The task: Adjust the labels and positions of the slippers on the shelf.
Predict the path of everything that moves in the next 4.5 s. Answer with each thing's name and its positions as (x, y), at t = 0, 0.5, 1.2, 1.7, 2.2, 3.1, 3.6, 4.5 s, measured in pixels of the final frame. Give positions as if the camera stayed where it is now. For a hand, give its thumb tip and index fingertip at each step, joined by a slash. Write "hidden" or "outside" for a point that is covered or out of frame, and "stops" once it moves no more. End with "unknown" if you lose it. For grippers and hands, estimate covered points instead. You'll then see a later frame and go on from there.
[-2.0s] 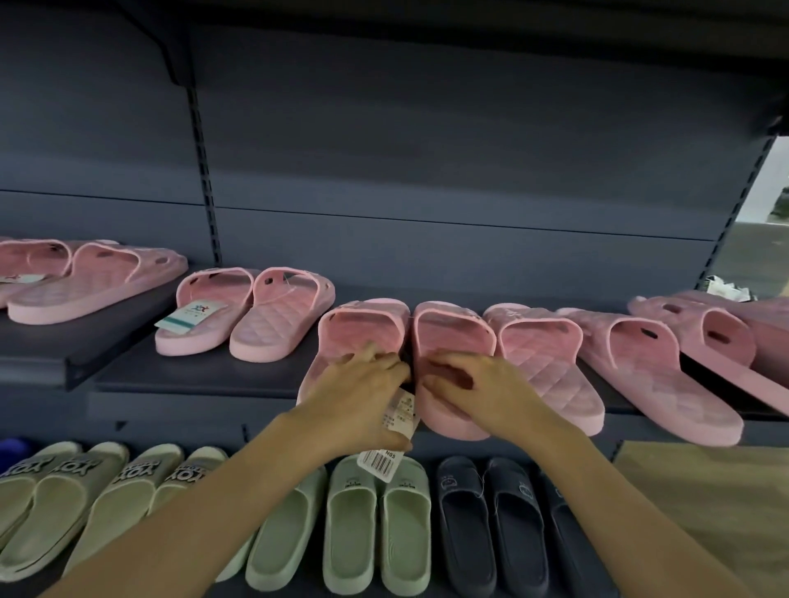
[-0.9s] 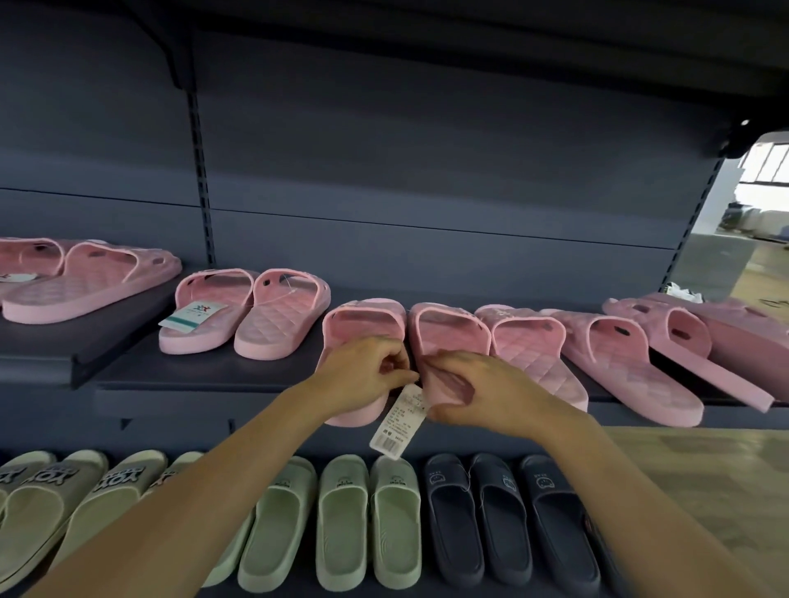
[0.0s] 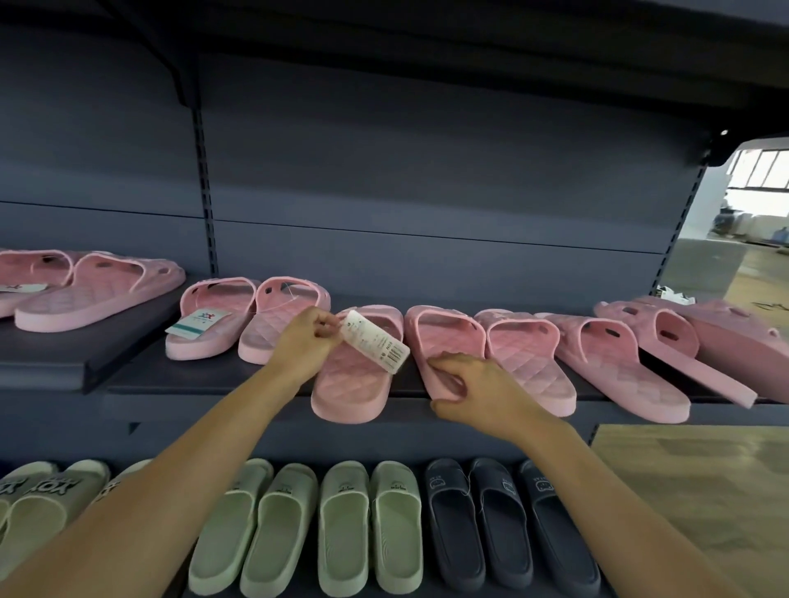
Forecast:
pink slipper: (357, 366) (361, 353) (361, 363) (364, 358) (368, 337) (365, 322) stops
pink slipper: (446, 354) (445, 353) (445, 354) (445, 357) (430, 337) (423, 326) stops
pink slipper: (614, 366) (614, 366) (614, 366) (614, 366) (614, 366) (614, 366) (605, 360) (598, 366)
white and teal paper tag: (375, 342) (404, 400) (338, 379) hidden hidden hidden hidden (358, 330)
left hand: (336, 335)/(340, 326) (431, 414)/(420, 369) (312, 367)/(350, 369) (380, 368)/(394, 347) (387, 334)/(393, 323) (383, 320)/(392, 325) (377, 314)/(375, 321) (572, 366)/(551, 342)
right hand: (432, 404)/(423, 362) (430, 404)/(419, 366) (426, 402)/(423, 352) (438, 367)/(430, 352) (417, 342)/(412, 331) (430, 333)/(429, 324) (579, 340)/(580, 348) (576, 352)/(563, 362)

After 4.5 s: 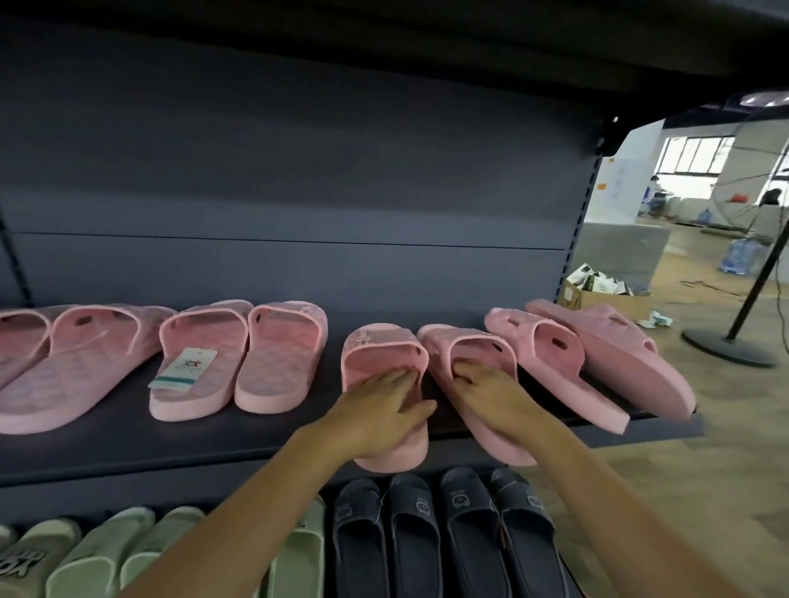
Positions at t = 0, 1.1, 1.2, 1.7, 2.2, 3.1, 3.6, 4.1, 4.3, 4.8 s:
pink slipper: (386, 395) (378, 365) (377, 360) (373, 350) (374, 351) (369, 347) (378, 347) (371, 346) stops
pink slipper: (478, 388) (447, 364) (444, 359) (438, 350) (438, 348) (432, 345) (439, 345) (443, 349) (453, 348) (450, 350)
pink slipper: (555, 366) (555, 366) (555, 366) (555, 366) (555, 366) (555, 366) (555, 366) (555, 366) (555, 366) (545, 379)
left hand: (437, 398)/(425, 365) (404, 361)/(409, 340) (402, 355)/(408, 338) (394, 343)/(401, 335) (394, 341)/(403, 332) (429, 352)/(417, 359) (487, 386)/(439, 348) (460, 373)/(436, 349) (478, 363)/(467, 336) (584, 400)/(567, 369)
right hand: (451, 375)/(443, 385) (431, 368)/(428, 352) (431, 363)/(427, 348) (426, 357)/(420, 342) (426, 353)/(423, 340) (428, 351)/(420, 346) (458, 372)/(441, 367) (468, 382)/(448, 364) (523, 340)/(502, 317) (599, 338)/(595, 301)

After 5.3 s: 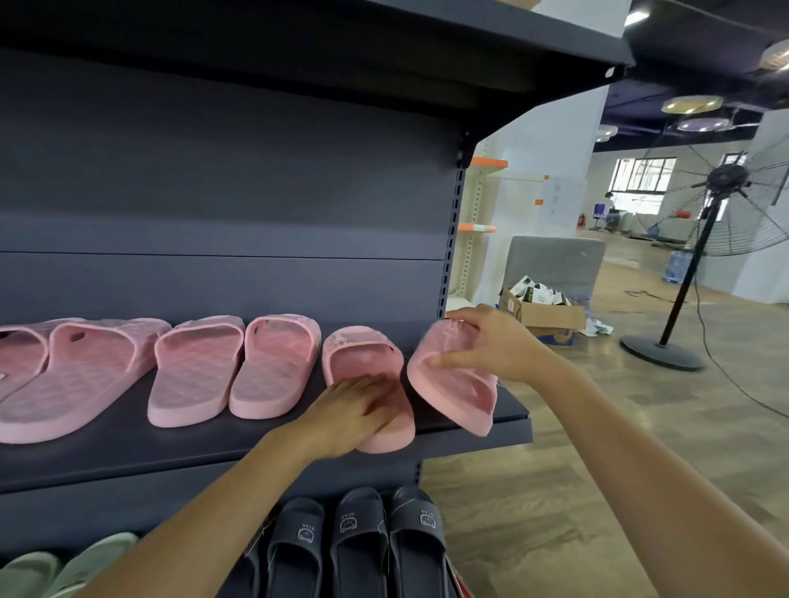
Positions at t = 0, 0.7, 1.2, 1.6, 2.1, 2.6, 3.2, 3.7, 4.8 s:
pink slipper: (452, 375) (449, 365) (448, 364) (523, 349) (515, 369) (499, 387) (449, 386) (440, 386) (431, 380)
white and teal paper tag: hidden hidden hidden (422, 370) (422, 363) (422, 355) (369, 379) (365, 361) (353, 393)
left hand: (399, 403)/(399, 376) (393, 401)/(394, 385) (401, 403)/(396, 377) (391, 405)/(389, 379) (451, 375)/(457, 362) (402, 336)/(423, 329) (332, 364)/(366, 357) (399, 404)/(400, 365) (381, 416)/(394, 402)
right hand: (426, 360)/(443, 312) (416, 328)/(466, 319) (450, 351)/(454, 356) (502, 325)/(498, 322) (514, 356)/(510, 357) (489, 372)/(473, 361) (406, 357)/(417, 346) (409, 371)/(414, 375) (410, 379)/(409, 383)

